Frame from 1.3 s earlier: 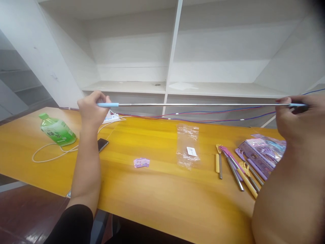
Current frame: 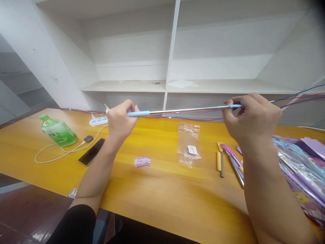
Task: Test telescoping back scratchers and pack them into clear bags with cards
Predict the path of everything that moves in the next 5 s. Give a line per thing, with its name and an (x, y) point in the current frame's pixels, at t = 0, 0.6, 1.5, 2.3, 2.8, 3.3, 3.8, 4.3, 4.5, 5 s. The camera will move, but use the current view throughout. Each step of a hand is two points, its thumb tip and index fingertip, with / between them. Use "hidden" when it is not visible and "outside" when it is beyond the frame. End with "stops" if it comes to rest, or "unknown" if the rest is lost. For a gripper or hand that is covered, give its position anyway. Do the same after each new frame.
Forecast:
blue telescoping back scratcher: (182, 110) (181, 115) (179, 124) (165, 115) (166, 117) (167, 117) (161, 116) (177, 133) (176, 129) (186, 129)
clear plastic bag: (189, 144) (189, 144) (189, 144) (187, 143) (186, 142) (180, 139) (191, 111) (189, 97) (163, 102) (174, 139)
left hand: (135, 108)/(131, 115) (146, 114)/(142, 121) (169, 130)/(160, 134) (160, 123)/(161, 113) (161, 124)/(161, 112) (161, 125)/(166, 113) (163, 125)/(164, 128) (183, 141)/(179, 143) (182, 138)/(176, 142) (188, 138)/(181, 142)
right hand: (229, 104)/(227, 106) (220, 109)/(218, 107) (199, 118)/(198, 104) (182, 143)/(186, 139) (181, 141)/(185, 139) (182, 137)/(185, 133) (200, 115)/(198, 118) (185, 119)/(182, 120) (187, 117)/(179, 118) (187, 114)/(191, 98)

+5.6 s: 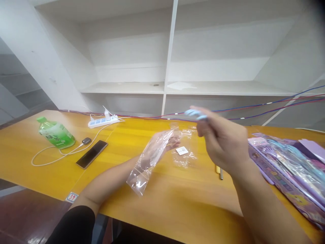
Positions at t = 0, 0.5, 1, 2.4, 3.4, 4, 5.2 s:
blue telescoping back scratcher: (204, 118) (185, 136) (192, 133) (189, 132) (182, 124) (176, 126) (172, 131)
clear plastic bag: (150, 160) (143, 158) (141, 155) (143, 156) (135, 143) (145, 132) (117, 99)
left hand: (174, 136)/(176, 134) (171, 128)/(166, 135) (162, 121)/(166, 124) (168, 122)/(170, 123) (154, 111)/(152, 111) (166, 119)/(163, 120) (120, 96)/(153, 116)
right hand: (201, 122)/(192, 108) (178, 142)/(178, 142) (179, 133)/(189, 140) (179, 132)/(184, 111) (187, 128)/(193, 137) (178, 130)/(183, 141) (178, 136)/(189, 147)

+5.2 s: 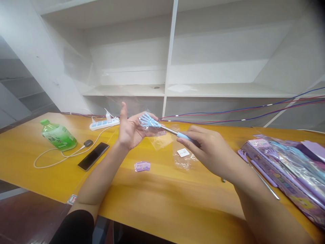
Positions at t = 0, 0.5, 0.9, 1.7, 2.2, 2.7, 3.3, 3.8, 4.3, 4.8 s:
blue telescoping back scratcher: (174, 133) (175, 133) (175, 131) (170, 131) (179, 126) (183, 126) (172, 123) (161, 117) (153, 114) (150, 118)
clear plastic bag: (119, 102) (123, 86) (137, 97) (143, 115) (138, 111) (139, 111) (138, 110) (137, 109) (138, 110) (145, 116)
left hand: (122, 99)/(155, 118) (152, 112)/(160, 116) (163, 119)/(172, 125) (157, 115)/(164, 115) (149, 110)/(151, 113) (152, 112)/(152, 110) (150, 111)/(149, 109) (138, 105)/(139, 103) (140, 106)/(141, 105) (152, 114)/(154, 112)
right hand: (179, 138)/(190, 149) (178, 137)/(188, 148) (177, 136)/(184, 147) (176, 137)/(180, 147) (186, 131)/(182, 131) (189, 129)/(184, 133) (187, 129)/(189, 119) (191, 130)/(195, 125) (187, 124)/(193, 122) (182, 128)/(187, 129)

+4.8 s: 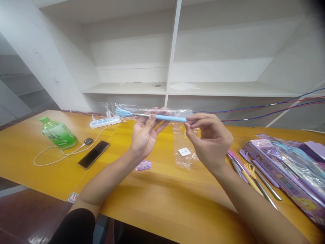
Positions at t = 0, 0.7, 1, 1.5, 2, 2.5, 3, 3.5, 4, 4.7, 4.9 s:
blue telescoping back scratcher: (152, 116) (147, 116) (143, 112) (145, 124) (146, 125) (148, 132) (146, 130) (150, 126) (164, 114) stops
clear plastic bag: (147, 114) (144, 113) (143, 110) (143, 121) (143, 123) (146, 129) (144, 127) (147, 122) (160, 104) (162, 103) (162, 108)
left hand: (155, 112)/(156, 110) (158, 114)/(159, 112) (152, 111)/(152, 110) (169, 121)/(161, 111) (168, 121)/(164, 120) (174, 128)/(171, 127) (180, 134)/(175, 127) (182, 143)/(177, 135) (181, 142)/(179, 134) (180, 142)/(177, 136) (176, 134)/(171, 131)
right hand: (185, 127)/(191, 128) (183, 130)/(188, 132) (191, 121)/(196, 112) (183, 124)/(185, 128) (180, 130)/(183, 134) (179, 131)/(181, 135) (177, 131)/(184, 113) (175, 134)/(184, 137) (176, 133)/(178, 146) (181, 130)/(178, 146) (177, 130)/(177, 142)

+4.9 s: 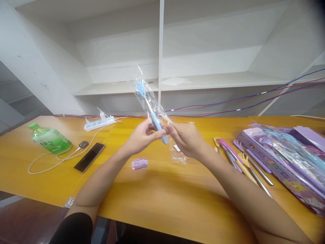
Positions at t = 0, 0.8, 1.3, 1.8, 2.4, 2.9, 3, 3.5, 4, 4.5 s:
blue telescoping back scratcher: (152, 113) (153, 123) (159, 139) (161, 144) (162, 144) (162, 146) (162, 146) (160, 145) (159, 146) (157, 151)
clear plastic bag: (151, 106) (152, 115) (159, 132) (161, 139) (162, 139) (163, 140) (163, 140) (160, 141) (159, 142) (157, 146)
pink card with white back: (177, 148) (179, 147) (180, 143) (178, 124) (177, 120) (178, 127) (177, 126) (165, 133) (166, 132) (173, 124)
left hand: (167, 131)/(162, 129) (161, 122)/(156, 122) (165, 127)/(161, 126) (162, 124)/(162, 125) (163, 130)/(165, 122) (166, 128)/(163, 127) (165, 128)/(162, 128) (163, 123)/(160, 129) (158, 120)/(154, 124) (160, 120)/(155, 127)
right hand: (167, 127)/(169, 139) (178, 149)/(178, 145) (179, 144)/(180, 141) (176, 125)/(182, 124) (178, 133)/(174, 120) (174, 130)/(179, 129) (175, 129)/(180, 127) (165, 134)/(166, 133) (166, 133)/(172, 133) (177, 126)/(168, 129)

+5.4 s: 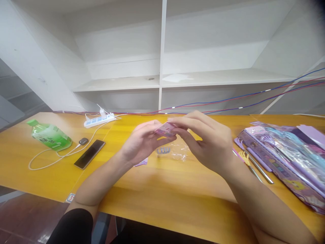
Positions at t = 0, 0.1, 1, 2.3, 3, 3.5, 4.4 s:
blue telescoping back scratcher: (163, 151) (164, 153) (164, 153) (163, 147) (163, 142) stops
clear plastic bag: (163, 146) (164, 147) (164, 149) (164, 144) (164, 138) stops
pink card with white back: (167, 129) (166, 132) (161, 143) (167, 137) (169, 123) (171, 125) (172, 123)
left hand: (164, 125)/(161, 135) (166, 127)/(161, 136) (165, 126)/(159, 139) (158, 121)/(166, 129) (174, 134)/(174, 126) stops
right hand: (177, 129)/(165, 125) (179, 130)/(162, 129) (173, 139)/(166, 141) (170, 135)/(166, 128) (175, 128)/(162, 123) (168, 129)/(167, 125) (174, 127)/(168, 112)

